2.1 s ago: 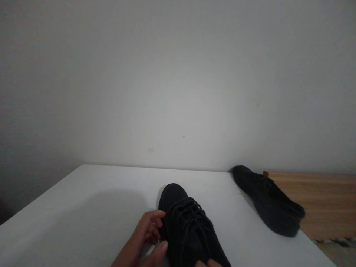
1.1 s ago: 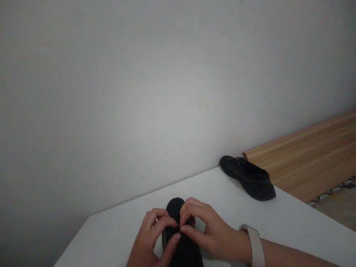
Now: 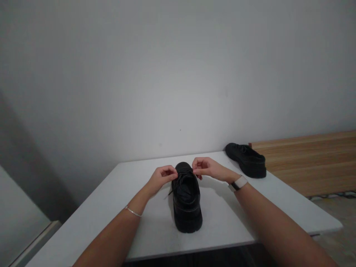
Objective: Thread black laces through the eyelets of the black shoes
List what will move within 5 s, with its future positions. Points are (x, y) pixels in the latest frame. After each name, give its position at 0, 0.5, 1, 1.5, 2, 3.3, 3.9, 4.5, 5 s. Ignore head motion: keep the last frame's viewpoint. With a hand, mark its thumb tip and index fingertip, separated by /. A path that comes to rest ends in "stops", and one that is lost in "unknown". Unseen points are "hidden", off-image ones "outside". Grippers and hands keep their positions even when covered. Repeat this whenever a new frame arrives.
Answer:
black shoelace: (185, 174) (186, 175) (185, 174) (186, 171) (185, 171) (185, 171) (190, 166) (185, 171) (185, 171)
left hand: (179, 175)/(177, 176) (180, 173)/(178, 174) (174, 171)/(174, 169) (170, 170)/(172, 166) (169, 166)/(173, 169) (172, 169)/(172, 165) (177, 174)/(174, 178) (169, 165)/(173, 175) (178, 172)/(175, 174)
right hand: (193, 173)/(195, 172) (192, 167)/(194, 170) (196, 164)/(195, 165) (200, 162)/(198, 161) (199, 164)/(197, 168) (195, 166)/(195, 166) (202, 157)/(202, 160) (194, 170)/(194, 171) (192, 168)/(195, 170)

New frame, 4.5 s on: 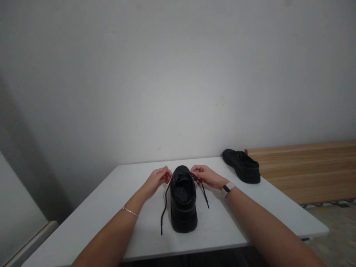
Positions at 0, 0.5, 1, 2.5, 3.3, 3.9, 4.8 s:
left hand: (168, 168)/(171, 178) (176, 175)/(174, 177) (176, 174)/(175, 174) (173, 175)/(171, 180) (164, 166)/(166, 171) (163, 165)/(161, 176) (173, 175)/(174, 176)
right hand: (191, 173)/(192, 175) (190, 171)/(192, 174) (190, 171)/(193, 172) (193, 177)/(195, 177) (199, 163)/(197, 165) (199, 160)/(198, 165) (189, 174)/(188, 175)

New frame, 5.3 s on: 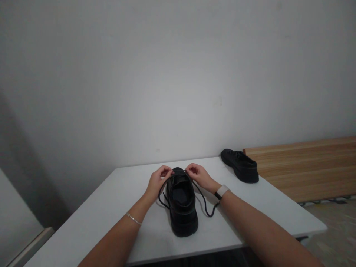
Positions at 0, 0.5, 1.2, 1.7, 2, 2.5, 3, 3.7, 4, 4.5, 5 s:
black shoelace: (180, 171) (180, 164) (176, 172) (169, 159) (157, 161) (152, 185) (106, 202) (103, 216) stops
left hand: (174, 172)/(173, 173) (166, 168)/(166, 164) (164, 173)/(162, 177) (145, 158)/(141, 167) (134, 149)/(131, 156) (154, 155)/(152, 164) (118, 177)/(113, 186) (175, 175)/(176, 173) (174, 172)/(178, 168) (169, 170)/(177, 170) (169, 171)/(176, 170)
right hand: (185, 172)/(187, 173) (196, 163)/(196, 161) (194, 177)/(194, 175) (199, 159)/(197, 166) (193, 156)/(188, 158) (152, 171)/(154, 168) (178, 189)/(173, 177) (174, 168)/(176, 168) (182, 161)/(181, 163) (184, 203)/(184, 197) (186, 201)/(186, 201)

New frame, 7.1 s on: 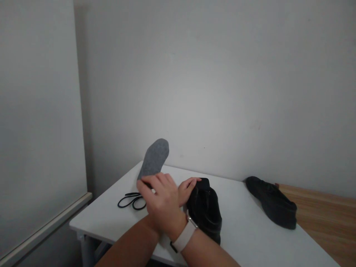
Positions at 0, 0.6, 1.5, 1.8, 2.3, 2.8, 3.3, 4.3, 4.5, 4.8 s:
black leather shoe: hidden (206, 205) (182, 176) (150, 161) (144, 167) (143, 169) stops
black leather shoe: (272, 202) (272, 202) (272, 202) (272, 202) (272, 202) (271, 201) (274, 203) (208, 217) stops

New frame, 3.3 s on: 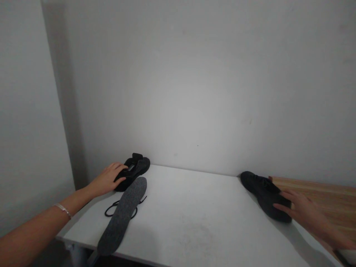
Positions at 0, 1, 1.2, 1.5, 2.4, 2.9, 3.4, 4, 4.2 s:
black leather shoe: (267, 196) (199, 216) stops
left hand: (127, 176)/(129, 170) (206, 185)/(205, 187) (206, 187)/(203, 190) (202, 186)/(198, 190) (200, 191)/(202, 188) (202, 187)/(202, 186) (201, 187)/(200, 187) (197, 194)/(201, 188) (198, 193)/(203, 192)
right hand: (275, 201)/(277, 197) (197, 227)/(201, 230) (206, 186)/(205, 193) (202, 188)/(199, 187) (203, 187)/(202, 187) (201, 195)/(198, 184) (203, 189)/(200, 185) (203, 185)/(204, 184) (204, 184)/(204, 184)

